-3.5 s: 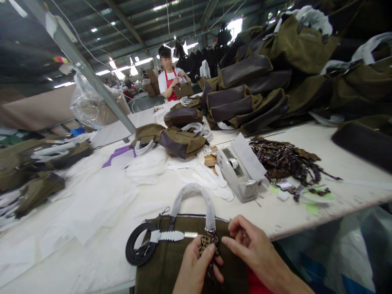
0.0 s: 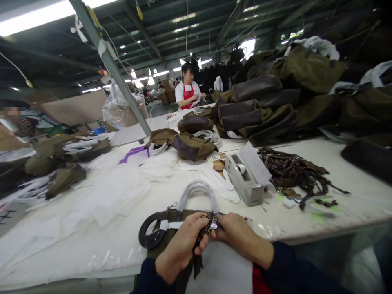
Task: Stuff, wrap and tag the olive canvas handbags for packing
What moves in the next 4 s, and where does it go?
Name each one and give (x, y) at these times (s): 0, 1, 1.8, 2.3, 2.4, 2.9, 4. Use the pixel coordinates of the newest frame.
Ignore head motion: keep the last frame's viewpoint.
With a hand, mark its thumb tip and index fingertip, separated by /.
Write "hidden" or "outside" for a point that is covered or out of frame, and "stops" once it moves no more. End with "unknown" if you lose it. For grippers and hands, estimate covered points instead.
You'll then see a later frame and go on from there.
olive canvas handbag: (187, 249) (187, 249) (175, 242) (187, 219) (188, 221) stops
leopard-print tassel charm: (209, 225) (212, 231) (207, 226) (203, 217) (201, 215) (203, 219) (204, 219)
white tissue wrapping sheet: (220, 268) (228, 257) (214, 256) (197, 239) (197, 238) (195, 239) (184, 231)
left hand: (212, 219)/(215, 225) (214, 226)/(213, 226) (211, 227)/(209, 225) (207, 218)/(205, 217) (206, 218)/(205, 218) (204, 224)/(206, 216) (204, 221)/(205, 229)
right hand: (214, 233)/(217, 231) (224, 221)/(223, 218) (183, 204)/(191, 204) (204, 198)/(201, 193) (206, 207)/(203, 204) (205, 213)/(206, 216) (210, 221)/(211, 225)

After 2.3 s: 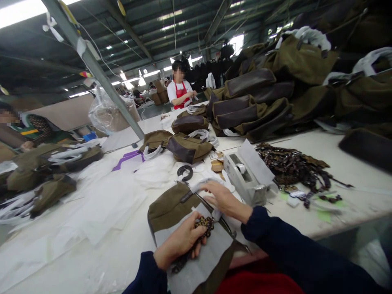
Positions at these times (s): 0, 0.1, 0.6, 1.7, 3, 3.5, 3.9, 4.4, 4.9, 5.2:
white tissue wrapping sheet: (199, 253) (199, 253) (197, 252) (184, 245) (181, 236) stops
left hand: (208, 227)/(206, 226) (207, 227)/(207, 227) (206, 234)/(207, 224) (205, 230)/(207, 239) (204, 241)/(211, 233) (205, 241)/(210, 240) (205, 231)/(208, 234) (205, 230)/(210, 236) (211, 235)/(214, 233) (210, 239)/(214, 240)
right hand: (203, 203)/(200, 198) (207, 215)/(203, 212) (206, 221)/(207, 224) (212, 230)/(213, 234) (201, 215)/(199, 213) (210, 230)/(213, 234) (211, 228)/(213, 232) (216, 252)/(209, 233) (219, 252)/(211, 234) (225, 248)/(214, 231)

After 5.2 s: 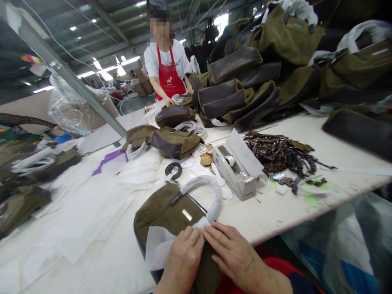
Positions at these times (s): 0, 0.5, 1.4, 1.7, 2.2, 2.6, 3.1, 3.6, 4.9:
white tissue wrapping sheet: (165, 245) (163, 240) (163, 239) (163, 240) (163, 240) (161, 240) (161, 241) (159, 241) (154, 241)
left hand: (200, 242)/(205, 241) (193, 229)/(197, 227) (193, 230)/(195, 227) (190, 230)/(196, 227) (191, 231)/(195, 230) (190, 232)/(196, 229) (189, 235)/(195, 234) (187, 234)/(192, 237) (184, 231)/(185, 236)
right hand: (216, 249)/(204, 234) (206, 234)/(196, 223) (241, 176)/(246, 180) (256, 192)/(260, 198) (222, 212)/(228, 216) (194, 221)/(196, 227) (197, 224)/(196, 229) (195, 231)/(201, 229) (190, 225)/(188, 220)

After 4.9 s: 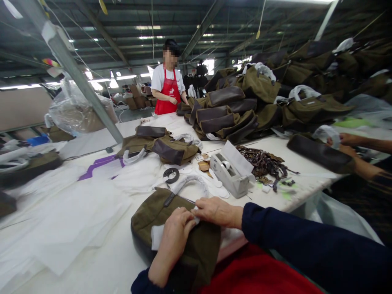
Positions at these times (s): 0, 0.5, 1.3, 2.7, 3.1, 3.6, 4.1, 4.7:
white tissue wrapping sheet: (165, 233) (167, 237) (169, 240) (177, 253) (173, 265) (178, 265) (180, 274) (182, 264)
left hand: (195, 220)/(196, 225) (181, 233)/(181, 220) (171, 241)/(177, 241) (165, 249)/(169, 249) (162, 264)/(167, 269) (171, 277)/(176, 267) (172, 290)/(178, 288) (169, 289)/(178, 286)
right hand: (198, 217)/(195, 214) (189, 229)/(184, 216) (181, 236)/(182, 230) (185, 229)/(186, 229) (178, 248)/(182, 241) (181, 244)/(184, 245) (184, 259)/(189, 260) (189, 265)/(191, 266)

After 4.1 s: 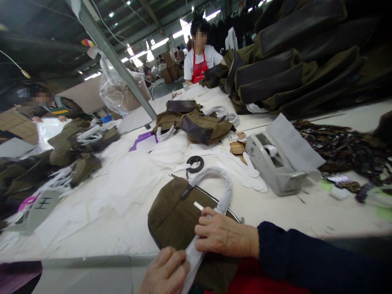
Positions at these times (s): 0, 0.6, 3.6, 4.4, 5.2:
white tissue wrapping sheet: (193, 257) (195, 249) (213, 242) (215, 248) (211, 248)
left hand: (184, 269)/(191, 267) (181, 267)/(189, 268) (199, 275)/(203, 267) (195, 279)/(202, 267) (191, 268)/(200, 249)
right hand: (199, 246)/(204, 247) (202, 254)/(205, 254) (281, 216)/(282, 216) (203, 273)/(218, 279) (201, 274)/(189, 260)

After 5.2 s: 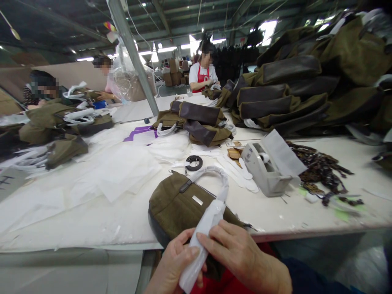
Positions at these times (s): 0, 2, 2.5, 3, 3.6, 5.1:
olive canvas handbag: (192, 220) hidden (223, 205) stops
white tissue wrapping sheet: (202, 242) (239, 207) stops
small hang tag with string: hidden (230, 143) (228, 148) (230, 142) (231, 146) (236, 135)
right hand: (209, 248)/(198, 237) (224, 155)/(226, 152) (230, 153)/(230, 150) (232, 149)/(233, 147) (232, 149)/(234, 148) unknown

